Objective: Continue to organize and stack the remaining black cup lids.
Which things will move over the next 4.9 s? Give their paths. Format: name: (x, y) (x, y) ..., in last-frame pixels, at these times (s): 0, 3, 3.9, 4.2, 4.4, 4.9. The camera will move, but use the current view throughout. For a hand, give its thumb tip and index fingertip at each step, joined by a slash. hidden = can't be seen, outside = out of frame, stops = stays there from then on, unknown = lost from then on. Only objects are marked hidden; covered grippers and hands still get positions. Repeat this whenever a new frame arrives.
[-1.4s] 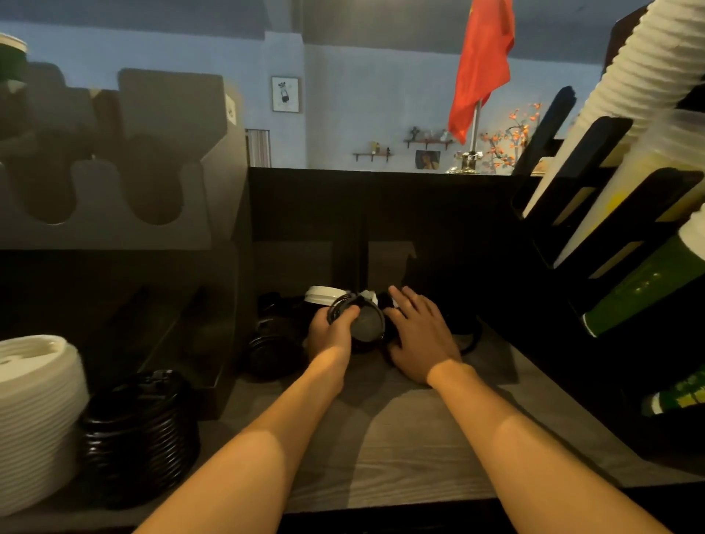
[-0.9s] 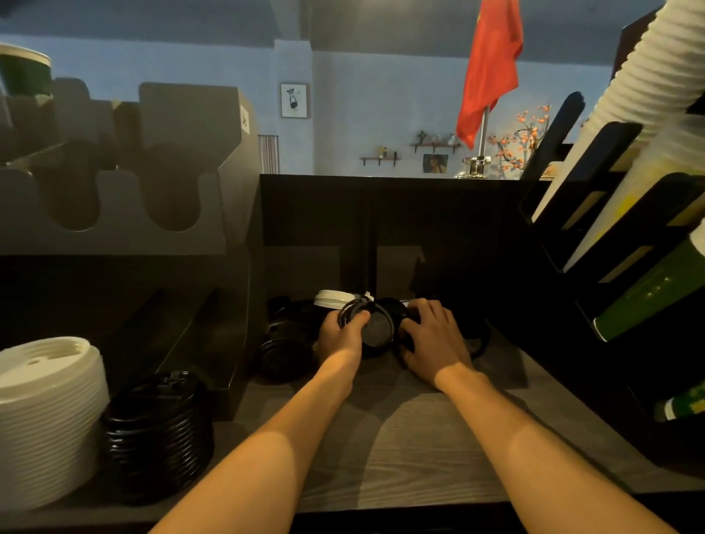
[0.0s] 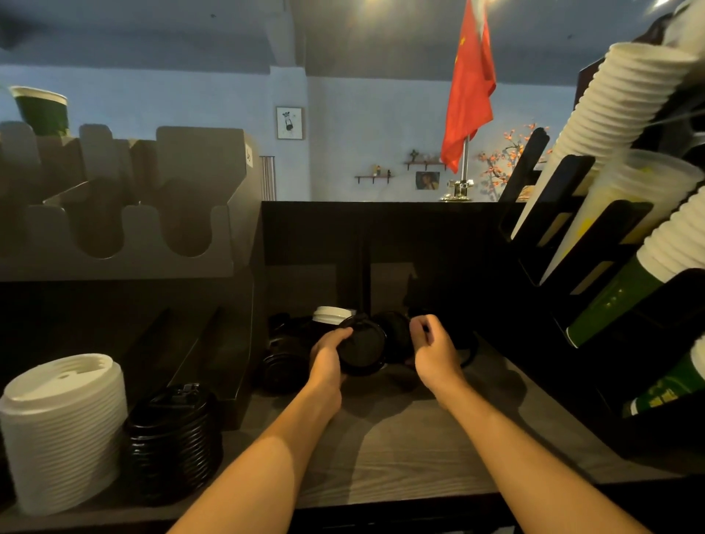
short stack of black cup lids: (360, 345) (358, 328) (362, 331) (361, 330) (360, 330) (367, 334)
black cup lid: hidden hidden (401, 346) (402, 335) (398, 345) (370, 335)
left hand: (353, 332)/(350, 333) (334, 311)/(344, 318) (337, 315)/(336, 322) (338, 308)/(332, 320) (335, 311)/(332, 321) (350, 312)/(346, 314)
right hand: (415, 321)/(408, 322) (370, 342)/(374, 331) (404, 333)/(413, 327) (416, 322)/(420, 318) (407, 324)/(404, 331) (387, 327)/(389, 312)

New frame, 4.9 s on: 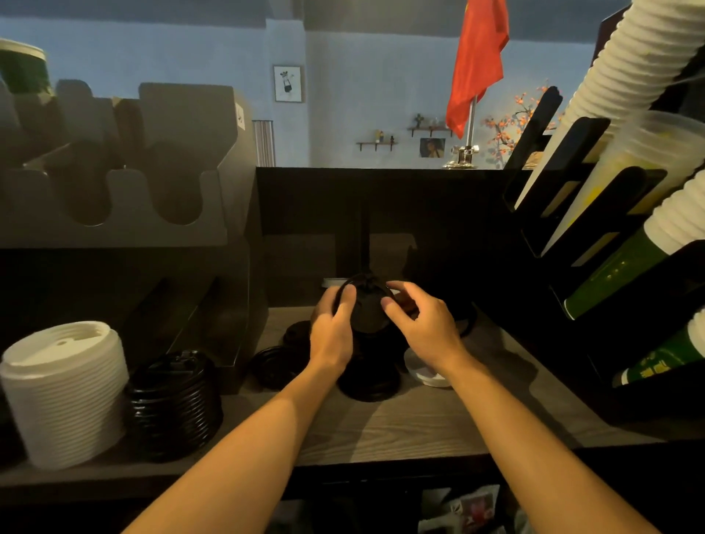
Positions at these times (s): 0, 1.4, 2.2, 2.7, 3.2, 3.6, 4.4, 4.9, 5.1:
short stack of black cup lids: (365, 304) (9, 341) outside outside outside outside outside outside outside
left hand: (348, 283)/(344, 285) outside outside outside outside outside outside outside outside
right hand: (385, 297)/(387, 283) outside/(4, 294) outside outside outside outside outside outside outside

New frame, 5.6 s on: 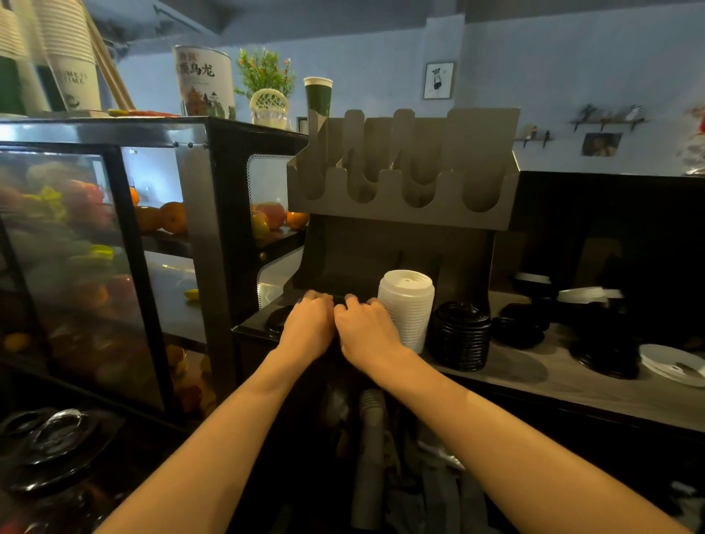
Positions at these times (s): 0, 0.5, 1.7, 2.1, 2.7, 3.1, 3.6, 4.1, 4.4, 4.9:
short stack of black cup lids: (335, 310) (351, 321) stops
bunch of glossy black cup lids: hidden hidden (601, 346) (586, 349) (595, 334) (598, 333) (610, 324) (605, 326) (600, 326) (597, 322)
left hand: (329, 310)/(331, 303) (348, 305)/(347, 306) (590, 345)/(590, 322) (558, 343)/(549, 331) (560, 302)/(566, 310) (564, 318)/(561, 312) (584, 324)/(597, 319) (576, 314)/(588, 314) (568, 313)/(588, 312) (562, 313)/(577, 313)
right hand: (344, 326)/(338, 302) (362, 320)/(356, 315) (609, 361)/(621, 335) (576, 354)/(587, 340) (589, 350)/(619, 305) (592, 353)/(619, 306) (594, 326)/(624, 312) (632, 309)/(632, 323) (631, 314)/(622, 317) (637, 311)/(630, 323)

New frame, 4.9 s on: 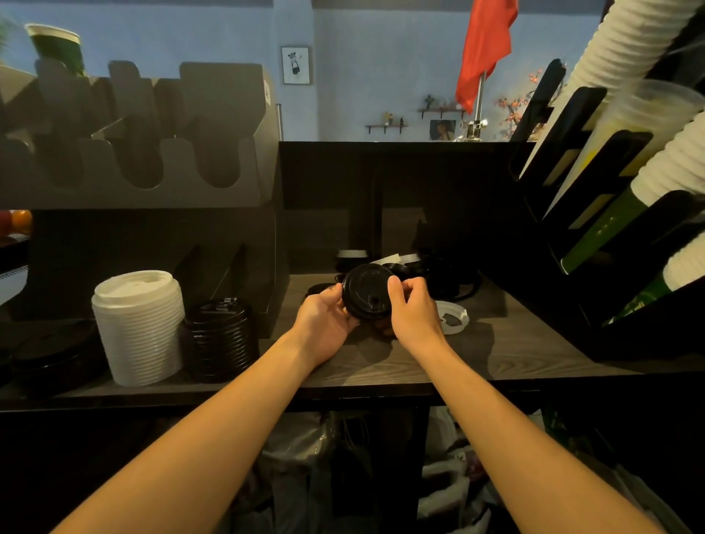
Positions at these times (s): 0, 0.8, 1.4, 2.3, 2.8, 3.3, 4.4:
bunch of glossy black cup lids: (369, 292) (380, 295) (355, 288) (347, 275) (311, 280) (318, 280) (320, 279)
left hand: (340, 288)/(358, 285) (378, 296)/(382, 291) (355, 292)/(352, 286) (355, 265)/(344, 261) (305, 268)/(287, 269) (311, 272)/(294, 272) (312, 271)/(302, 266)
right hand: (395, 275)/(397, 287) (401, 274)/(400, 274) (366, 286)/(379, 270) (373, 287)/(380, 268) (329, 311)/(333, 286) (338, 309)/(358, 275) (345, 305)/(375, 274)

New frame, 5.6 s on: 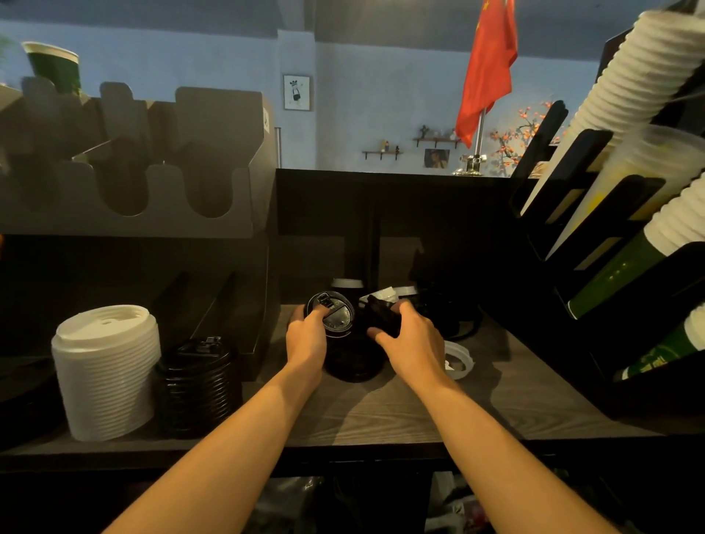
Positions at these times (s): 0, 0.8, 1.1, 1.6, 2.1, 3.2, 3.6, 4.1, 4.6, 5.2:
bunch of glossy black cup lids: (331, 314) (328, 311) (329, 311) (312, 310) (308, 321) (358, 314) (355, 316) (353, 311) (351, 313) (350, 319)
black cup lid: (381, 317) (378, 315) (380, 313) (357, 330) (355, 331) (373, 317) hidden hidden hidden hidden
left hand: (326, 308)/(316, 304) (331, 305)/(318, 303) (349, 319)/(314, 303) (328, 309)/(292, 305) (317, 318)/(299, 318) (335, 293)/(352, 299) (341, 298)/(363, 300) (334, 294)/(352, 296) (327, 291)/(346, 298) (332, 275)/(342, 306)
right hand: (369, 327)/(389, 308) (399, 300)/(396, 282) (370, 308)/(389, 286) (365, 316)/(369, 299) (365, 322)/(368, 310) (386, 303)/(377, 292) (378, 298)/(374, 280) (343, 334)/(368, 277) (346, 332)/(380, 285) (340, 347)/(356, 286)

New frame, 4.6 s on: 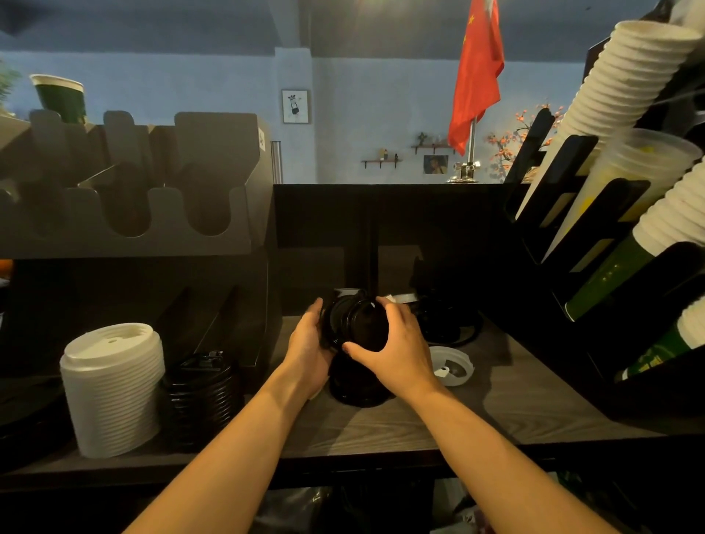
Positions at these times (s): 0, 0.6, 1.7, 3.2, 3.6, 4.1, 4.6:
bunch of glossy black cup lids: (350, 323) (349, 329) (353, 323) (367, 319) stops
left hand: (326, 302)/(345, 308) (330, 286)/(342, 316) (335, 308)/(360, 309) (342, 309)/(357, 309) (334, 316)/(349, 311) (348, 320)/(359, 315) (348, 321)/(360, 315)
right hand: (345, 342)/(378, 294) (340, 357)/(354, 296) (359, 348)/(365, 287) (347, 342)/(388, 297) (351, 330)/(391, 291) (344, 337)/(385, 288) (346, 326)/(383, 286)

